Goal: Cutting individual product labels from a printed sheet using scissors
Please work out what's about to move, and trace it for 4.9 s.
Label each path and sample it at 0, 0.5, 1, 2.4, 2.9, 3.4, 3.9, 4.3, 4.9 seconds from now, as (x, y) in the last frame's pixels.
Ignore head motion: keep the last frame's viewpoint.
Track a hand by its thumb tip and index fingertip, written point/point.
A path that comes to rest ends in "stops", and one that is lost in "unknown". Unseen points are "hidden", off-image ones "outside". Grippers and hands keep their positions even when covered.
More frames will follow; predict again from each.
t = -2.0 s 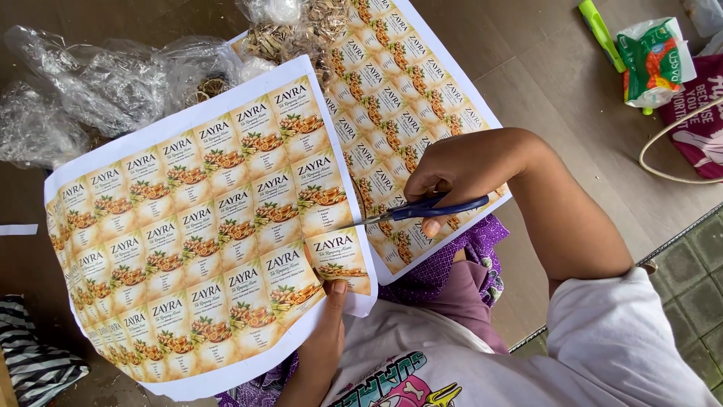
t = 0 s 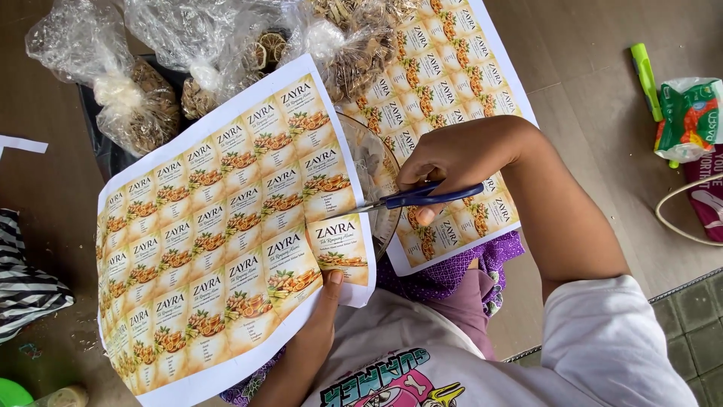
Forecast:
blue-handled scissors: (395, 201) (399, 204) (397, 205) (393, 204) (420, 162) (401, 143) (398, 157) hidden hidden
printed ZAYRA label sheet: hidden hidden hidden (232, 227) (229, 227) (228, 216) (227, 217) (213, 222) (207, 223)
single ZAYRA label: hidden hidden hidden (357, 255) (351, 243) (349, 230) (354, 231) (356, 240) (353, 243)
right hand: (422, 227)/(434, 210) (430, 233)/(437, 217) (418, 227)/(436, 216) (416, 226)/(435, 215) (432, 192)/(444, 182) (406, 165)/(420, 160) (406, 166)/(407, 167) (341, 136)/(334, 122) (227, 142)/(198, 87)

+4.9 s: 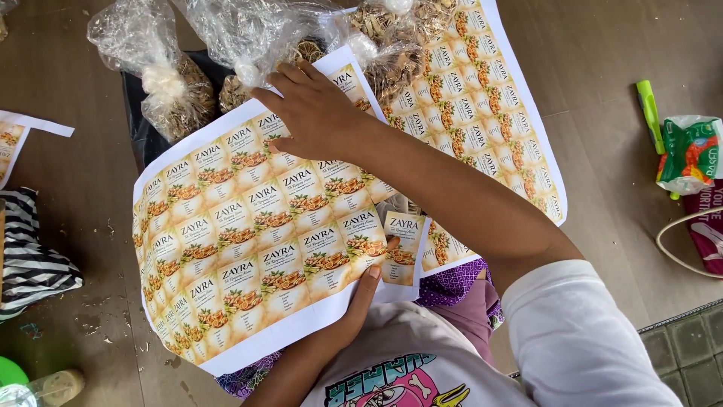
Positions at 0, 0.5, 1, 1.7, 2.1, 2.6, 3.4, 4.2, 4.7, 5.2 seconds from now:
printed ZAYRA label sheet: (260, 220) (279, 199) (251, 143) (411, 127) (455, 135) (484, 136) (515, 143) (519, 149) (538, 156) (570, 200)
single ZAYRA label: (401, 251) (404, 250) (410, 271) (409, 303) (447, 298) (458, 300) (465, 288) (440, 249) (428, 243) (441, 249)
left hand: (371, 304)/(380, 275) (378, 305)/(381, 283) (382, 292)/(384, 275) (389, 270)/(390, 291) (439, 274)/(427, 289) (450, 282)/(446, 283) (462, 281)/(465, 266) (427, 262)/(436, 237) (412, 258)/(419, 230) (427, 263)/(434, 236)
right hand: (278, 144)/(260, 89) (295, 78)/(292, 68) (395, 41)/(394, 35) (562, 125)/(564, 121) (584, 158)/(592, 156) (438, 196)/(479, 114) (477, 173)/(463, 121) (464, 208)/(452, 167) (504, 231)/(486, 189) (547, 274)/(520, 247)

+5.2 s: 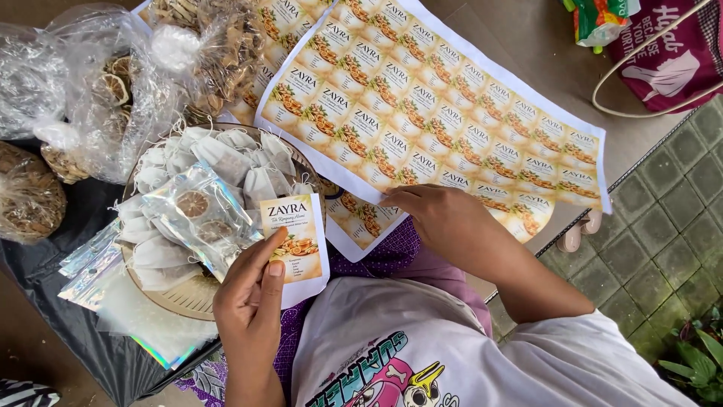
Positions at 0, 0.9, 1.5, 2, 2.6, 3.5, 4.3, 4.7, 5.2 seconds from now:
blue-handled scissors: (330, 189) hidden hidden hidden (325, 172) hidden (322, 186) (201, 232) (180, 251)
printed ZAYRA label sheet: (429, 124) (417, 128) (415, 134) stops
single ZAYRA label: (294, 244) (327, 153) (302, 188) (313, 191) (334, 196) (321, 192) (299, 199) (177, 228) (171, 230)
left hand: (282, 267)/(280, 235) (333, 205)/(321, 149) (322, 251)/(297, 192) (312, 259)/(311, 198) (319, 261)/(320, 200) (321, 260)/(324, 198) (328, 256)/(286, 200) (219, 257)/(161, 230) (220, 264)/(146, 237)
right hand: (420, 216)/(387, 200) (350, 218)/(354, 202) (338, 228)/(353, 214) (338, 228)/(355, 210) (346, 168)/(342, 169) (353, 194)/(337, 175) (325, 178)/(326, 169) (295, 207)/(283, 198) (230, 257)/(242, 225)

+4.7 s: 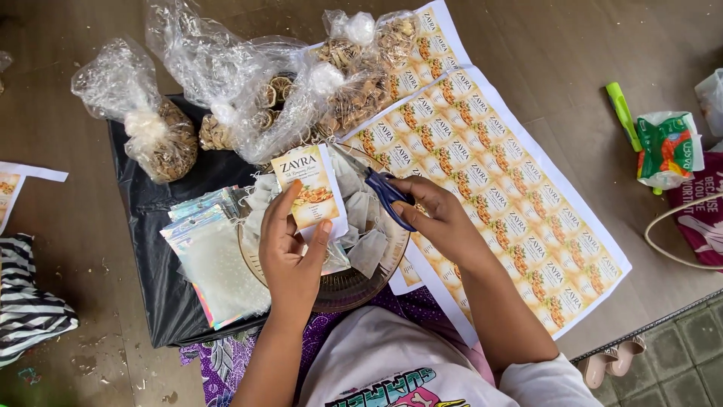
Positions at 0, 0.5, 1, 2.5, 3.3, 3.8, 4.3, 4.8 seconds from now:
blue-handled scissors: (377, 184) (367, 190) (360, 185) (344, 250) (347, 242) stops
single ZAYRA label: (310, 189) (301, 189) (308, 224) (258, 213) (272, 210) stops
left hand: (328, 223)/(299, 185) (325, 229)/(280, 188) (319, 251)/(318, 228) (298, 220)/(255, 199) (310, 217)/(259, 197) (315, 218)/(263, 197) (316, 215)/(267, 193) (318, 221)/(279, 188)
right hand: (398, 206)/(388, 197) (334, 226)/(350, 206) (345, 228)/(348, 204) (332, 298)/(343, 254) (348, 291)/(350, 264) (349, 290)/(350, 265) (348, 270)/(353, 265) (346, 268)/(355, 264)

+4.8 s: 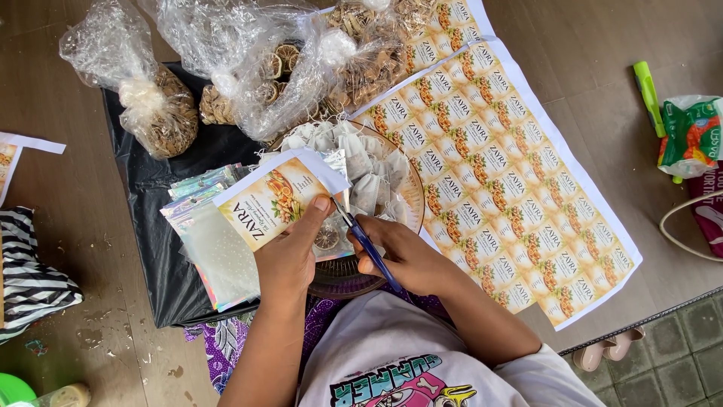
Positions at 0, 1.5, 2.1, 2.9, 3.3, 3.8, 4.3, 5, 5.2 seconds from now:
blue-handled scissors: (357, 231) (360, 227) (357, 226) (360, 224) (359, 224) (360, 224) (363, 219) (357, 211) (355, 213)
single ZAYRA label: (279, 198) (285, 200) (284, 200) (291, 200) (292, 201) (295, 197) (300, 182) (299, 176) (295, 180)
left hand: (323, 209)/(282, 173) (331, 218)/(292, 181) (334, 215)/(290, 179) (337, 219)/(296, 182) (337, 220)/(296, 180) (337, 221)/(303, 182) (338, 209)/(318, 173) (335, 197)/(311, 165) (325, 189)/(303, 162)
right hand: (353, 259)/(361, 254) (360, 255)/(364, 252) (356, 248)/(361, 253) (360, 247)/(363, 252) (359, 247)/(362, 252) (357, 246)/(360, 250) (359, 239)/(361, 244) (357, 226)/(356, 241) (354, 230)/(355, 241)

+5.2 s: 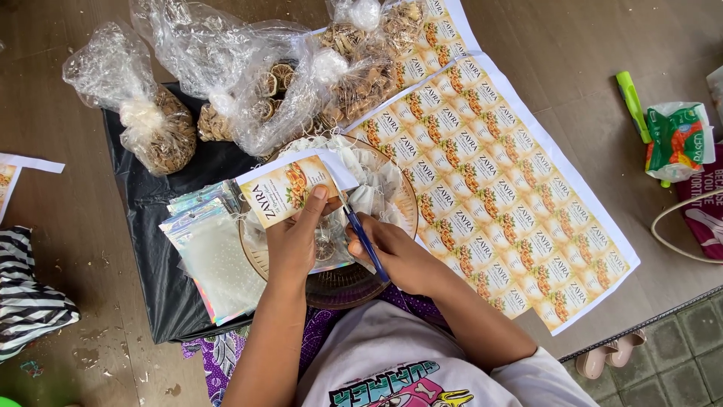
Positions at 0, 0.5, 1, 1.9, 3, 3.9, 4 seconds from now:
single ZAYRA label: (294, 189) (288, 199) (293, 201) (296, 202) (300, 204) stops
left hand: (323, 198)/(301, 171) (320, 201)/(314, 199) (325, 205)/(321, 207) (328, 207)/(321, 207) (331, 208)/(326, 210) (334, 215)/(325, 202) (333, 214)/(325, 202)
right hand: (351, 236)/(353, 247) (348, 244)/(355, 254) (351, 244)/(357, 256) (356, 250)/(357, 257) (355, 243)/(357, 256) (360, 249)/(355, 255) (359, 250)/(354, 256)

